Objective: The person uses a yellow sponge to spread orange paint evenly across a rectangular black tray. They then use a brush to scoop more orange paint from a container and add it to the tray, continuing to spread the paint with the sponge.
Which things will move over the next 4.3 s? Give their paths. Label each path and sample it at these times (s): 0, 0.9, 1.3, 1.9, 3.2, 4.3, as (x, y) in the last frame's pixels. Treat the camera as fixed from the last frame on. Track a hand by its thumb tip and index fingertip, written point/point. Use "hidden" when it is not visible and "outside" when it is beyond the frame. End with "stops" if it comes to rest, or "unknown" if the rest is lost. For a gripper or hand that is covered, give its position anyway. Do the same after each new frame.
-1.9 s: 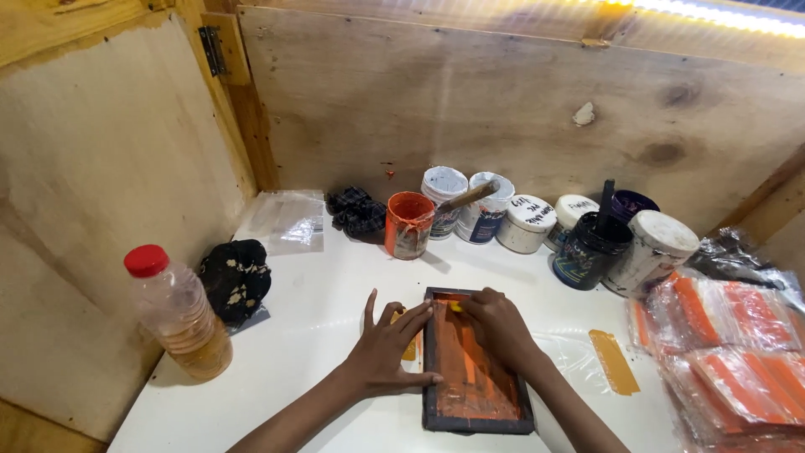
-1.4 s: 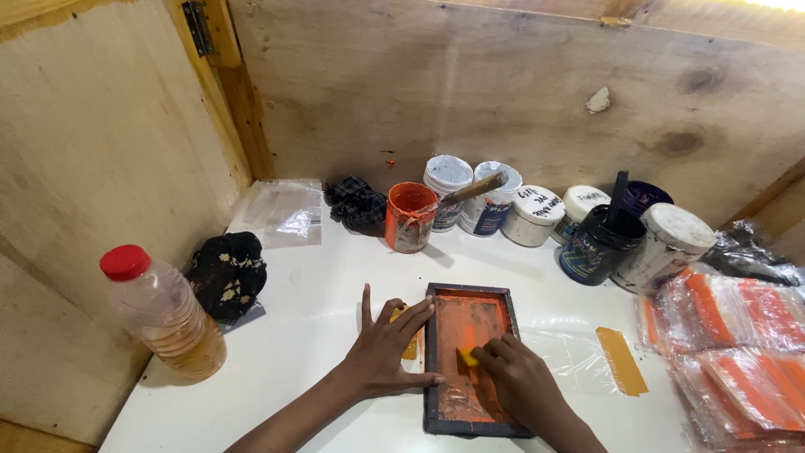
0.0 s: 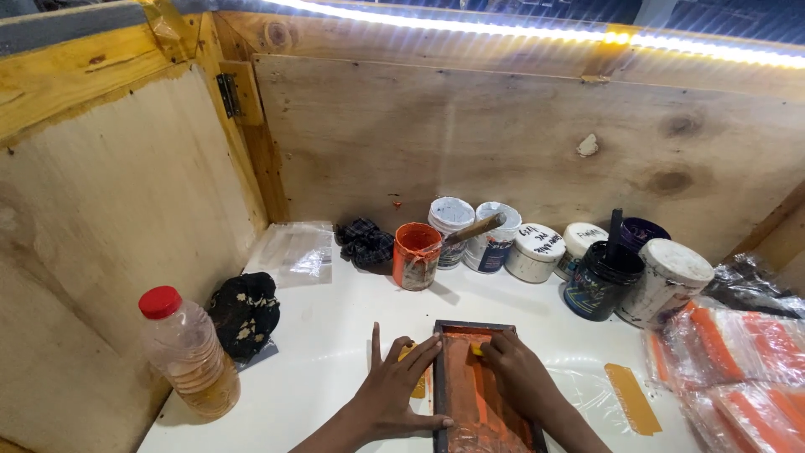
yellow squeegee sponge: (478, 349) (469, 408) (489, 378) (492, 429) (473, 335) (510, 351)
left hand: (453, 425)/(441, 340) (454, 422)/(441, 342) (452, 424)/(440, 342) (453, 426)/(443, 342) (452, 427)/(444, 341) (419, 391)/(431, 400)
right hand: (490, 363)/(480, 355) (475, 428)/(475, 413) (500, 374)/(492, 365) (484, 433)/(486, 413) (475, 333)/(480, 331) (516, 349)/(511, 328)

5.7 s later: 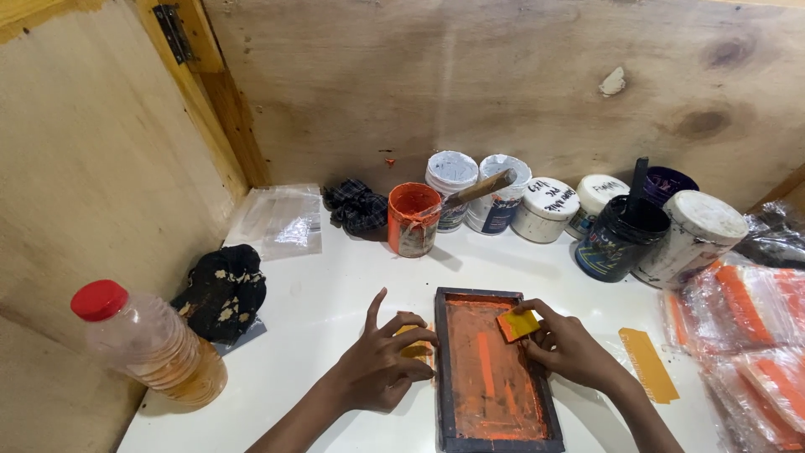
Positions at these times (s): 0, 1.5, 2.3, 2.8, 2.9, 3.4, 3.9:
yellow squeegee sponge: (518, 325) (588, 288) (580, 296) (580, 295) (580, 295) (555, 305) (524, 319)
black rectangular screen frame: (493, 370) (567, 326) (560, 333) (558, 333) (558, 333) (532, 348) (502, 369)
clear plastic bag with orange stripes: (596, 352) (596, 352) (471, 362) (472, 359) (469, 360) (446, 360) (427, 358)
left hand: (412, 371)/(428, 386) (429, 332)/(428, 328) (450, 331)/(444, 331) (446, 352)/(439, 313) (442, 351)/(434, 312) (411, 352)/(408, 310) (410, 346)/(396, 300)
right hand: (525, 344)/(513, 317) (594, 309)/(588, 282) (586, 317)/(578, 286) (586, 316)/(578, 287) (587, 315)/(579, 287) (564, 327)/(552, 291) (531, 336)/(519, 310)

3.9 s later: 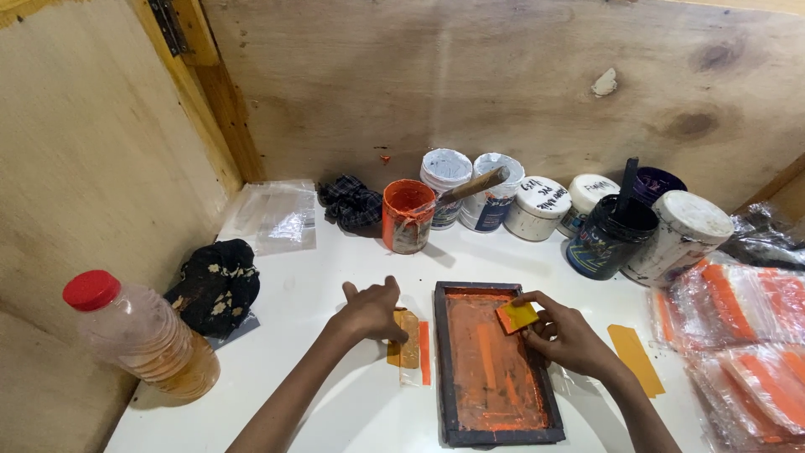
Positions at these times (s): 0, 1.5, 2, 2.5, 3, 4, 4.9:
orange paint jar: (407, 215) (408, 213) (404, 221) (393, 258) (397, 274) (402, 273) (394, 272)
wooden-handled palette knife: (459, 191) (459, 191) (454, 200) (443, 268) (444, 290) (452, 297) (433, 291)
left hand: (405, 341)/(391, 296) (420, 255)/(371, 200) (423, 253)/(379, 202) (409, 293)/(389, 234) (408, 312)/(388, 242) (409, 305)/(391, 240) (405, 304)/(387, 238)
right hand: (524, 332)/(513, 307) (528, 311)/(537, 285) (528, 315)/(522, 297) (488, 318)/(451, 305) (505, 311)/(468, 287) (496, 357)/(475, 321) (496, 340)/(443, 306)

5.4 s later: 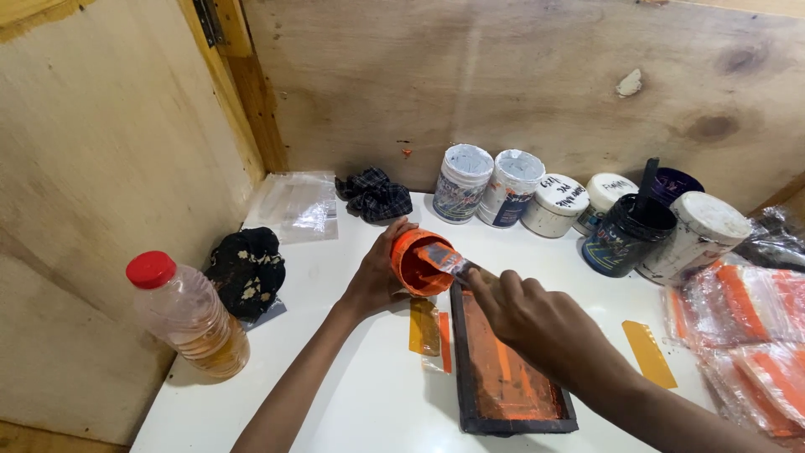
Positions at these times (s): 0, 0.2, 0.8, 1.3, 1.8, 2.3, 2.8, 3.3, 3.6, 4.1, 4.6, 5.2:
wooden-handled palette knife: (463, 268) (463, 266) (479, 292) (479, 306) (464, 312) (444, 286) (465, 266) (478, 286) (470, 295) (459, 294) (450, 280) (460, 255)
right hand: (519, 302)/(477, 268) (514, 317)/(474, 268) (507, 313)/(498, 312) (514, 312)/(531, 335) (505, 344)/(503, 342) (488, 299)/(454, 281) (510, 302)/(484, 266) (510, 294)/(517, 306) (486, 288)/(508, 325) (487, 335)/(463, 296) (490, 297)/(487, 289) (511, 283)/(468, 248)

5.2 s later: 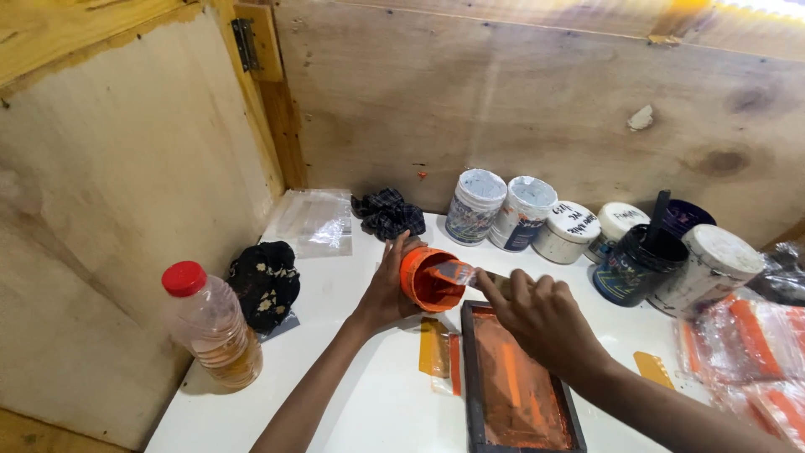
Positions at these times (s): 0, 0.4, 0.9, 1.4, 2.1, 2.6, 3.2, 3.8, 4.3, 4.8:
wooden-handled palette knife: (470, 276) (486, 293) (492, 314) (470, 318) (476, 274) (486, 307) (473, 324) (461, 299) (483, 292) (490, 300)
left hand: (441, 308)/(410, 232) (441, 304)/(420, 238) (444, 308)/(422, 238) (446, 314)/(421, 237) (441, 307)/(416, 236) (440, 304)/(426, 243) (444, 313)/(422, 239) (442, 311)/(422, 242) (442, 311)/(425, 245) (443, 304)/(420, 239)
right hand: (521, 306)/(479, 269) (524, 315)/(505, 286) (511, 315)/(510, 338) (483, 342)/(503, 351) (514, 294)/(492, 263) (516, 308)/(528, 336) (484, 346)/(475, 342) (499, 314)/(461, 289) (525, 326)/(506, 302) (528, 273)/(502, 294)

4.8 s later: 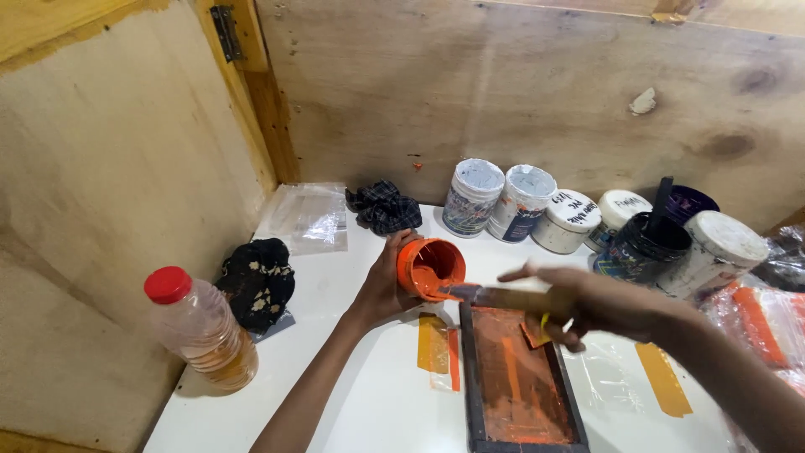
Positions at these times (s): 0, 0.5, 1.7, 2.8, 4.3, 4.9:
orange paint jar: (430, 269) (427, 263) (440, 265) (444, 257) stops
wooden-handled palette knife: (485, 296) (456, 213) (515, 138) (592, 184) (560, 220) (572, 204)
left hand: (439, 299)/(414, 234) (439, 308)/(410, 229) (434, 303)/(410, 233) (431, 289)/(400, 228) (431, 284)/(393, 226) (408, 258)/(389, 225)
right hand: (524, 268)/(498, 289) (442, 201)/(457, 205) (529, 84)/(547, 84) (671, 154)/(668, 184) (627, 223)/(622, 238) (642, 210)/(634, 229)

